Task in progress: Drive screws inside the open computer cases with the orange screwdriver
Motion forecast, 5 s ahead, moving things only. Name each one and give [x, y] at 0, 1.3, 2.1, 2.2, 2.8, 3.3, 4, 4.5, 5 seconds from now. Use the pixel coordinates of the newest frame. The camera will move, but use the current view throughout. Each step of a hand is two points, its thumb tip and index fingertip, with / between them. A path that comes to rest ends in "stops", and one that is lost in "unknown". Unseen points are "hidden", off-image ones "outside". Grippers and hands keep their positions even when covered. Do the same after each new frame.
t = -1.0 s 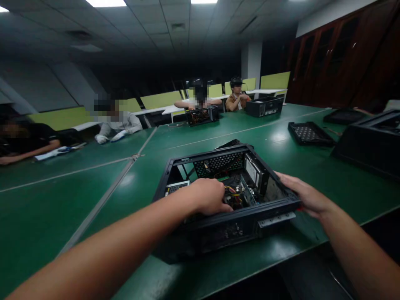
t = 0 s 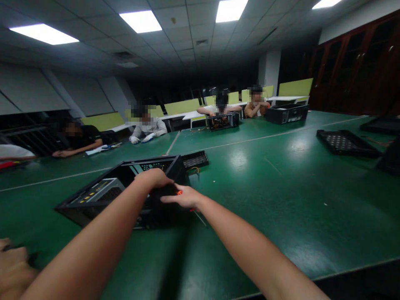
orange and black screwdriver: [188, 203] [251, 193] [249, 192] [248, 192] [248, 193] [239, 190] [247, 192] [250, 199] [251, 199]
left hand: [179, 181]/[164, 184] [236, 207]/[233, 213] [232, 202]/[231, 208] [231, 201]/[230, 211] [238, 210]/[235, 218] [232, 201]/[237, 214] [238, 208]/[239, 217] [236, 209]/[236, 210] [237, 209]/[237, 211]
right hand: [165, 198]/[165, 197] [255, 180]/[253, 186] [255, 189]/[251, 187] [255, 191]/[251, 186] [252, 187]/[249, 186] [251, 193]/[245, 187] [250, 197]/[243, 190] [252, 206]/[244, 195] [252, 205]/[245, 195]

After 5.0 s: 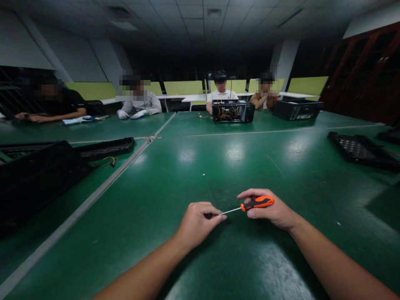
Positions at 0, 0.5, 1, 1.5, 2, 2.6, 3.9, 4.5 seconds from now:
orange and black screwdriver: [246, 206] [246, 207] [245, 206] [246, 207] [246, 207] [246, 209] [246, 209] [305, 272]
left hand: [226, 217]/[226, 219] [228, 216]/[227, 219] [226, 215]/[227, 219] [227, 218]/[227, 220] [228, 219]/[225, 223] [228, 220]/[226, 225] [229, 222]/[225, 227] [241, 265]/[241, 245]
right hand: [248, 216]/[239, 200] [245, 211]/[240, 207] [246, 214]/[240, 204] [247, 216]/[243, 207] [247, 218]/[242, 208] [248, 218]/[242, 210] [248, 219]/[242, 210] [324, 261]/[309, 283]

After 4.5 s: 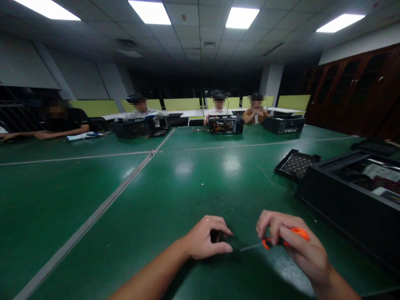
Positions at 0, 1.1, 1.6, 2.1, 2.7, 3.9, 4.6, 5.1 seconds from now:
orange and black screwdriver: [273, 242] hidden hidden [364, 285] [355, 262] [356, 261] [318, 206] [245, 196]
open black computer case with red card: [358, 196] [295, 214] [229, 234] [229, 236] [233, 233] [232, 232] [228, 230] [228, 230]
round CPU cooler fan: hidden [273, 186] [273, 186] [241, 195] [225, 190] [233, 177] [233, 184] [228, 188]
left hand: [235, 253]/[235, 240] [243, 202]/[252, 178] [202, 205]/[210, 190] [232, 209]/[254, 186] [217, 207]/[227, 181] [220, 191]/[243, 175] [227, 197]/[247, 180] [218, 205]/[225, 176]

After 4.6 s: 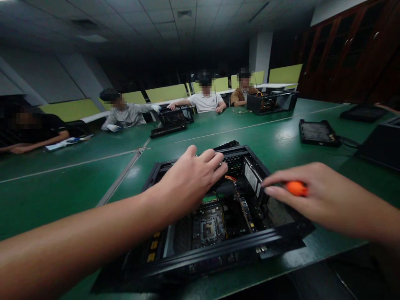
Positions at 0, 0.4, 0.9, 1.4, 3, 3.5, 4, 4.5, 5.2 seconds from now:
orange and black screwdriver: [291, 187] [227, 184] [238, 185] [224, 179] [220, 178] [220, 178] [219, 181] [215, 180] [221, 176]
round CPU cooler fan: [206, 177] [196, 184] [198, 179] [200, 180] [201, 182] [197, 183] [202, 189] [201, 185] [206, 184]
left hand: [205, 190]/[224, 169] [195, 199]/[200, 169] [194, 189]/[198, 165] [195, 192]/[197, 168] [199, 198]/[207, 170] [203, 197]/[204, 167] [208, 203]/[206, 173] [207, 193]/[204, 180] [207, 194]/[210, 177]
right hand: [267, 195]/[261, 195] [205, 194]/[207, 196] [218, 197]/[219, 195] [207, 195]/[213, 193] [215, 196]/[220, 195] [216, 198]/[224, 191] [221, 197]/[224, 191] [218, 189]/[213, 190] [225, 193]/[223, 179]

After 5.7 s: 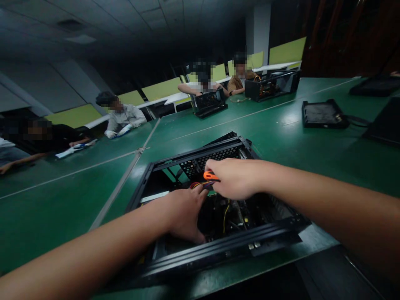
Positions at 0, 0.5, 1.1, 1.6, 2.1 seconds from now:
orange and black screwdriver: [214, 178] [260, 155] [277, 156] [272, 156] [204, 177]
round CPU cooler fan: [203, 217] [205, 218] [205, 219] [205, 220] [201, 225]
left hand: [204, 239]/[211, 193] [214, 229]/[205, 199] [203, 237]/[208, 202] [204, 250]/[209, 200] unknown
right hand: [217, 188]/[210, 178] [247, 141]/[240, 120] [266, 144]/[260, 122] [267, 141]/[255, 118] [205, 176]/[194, 170]

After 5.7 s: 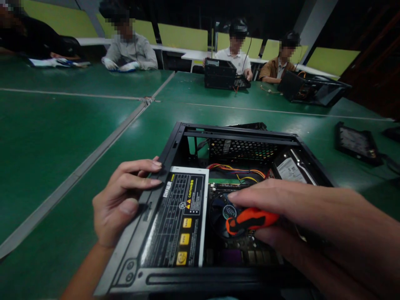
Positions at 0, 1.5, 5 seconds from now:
orange and black screwdriver: hidden [224, 176] [289, 185]

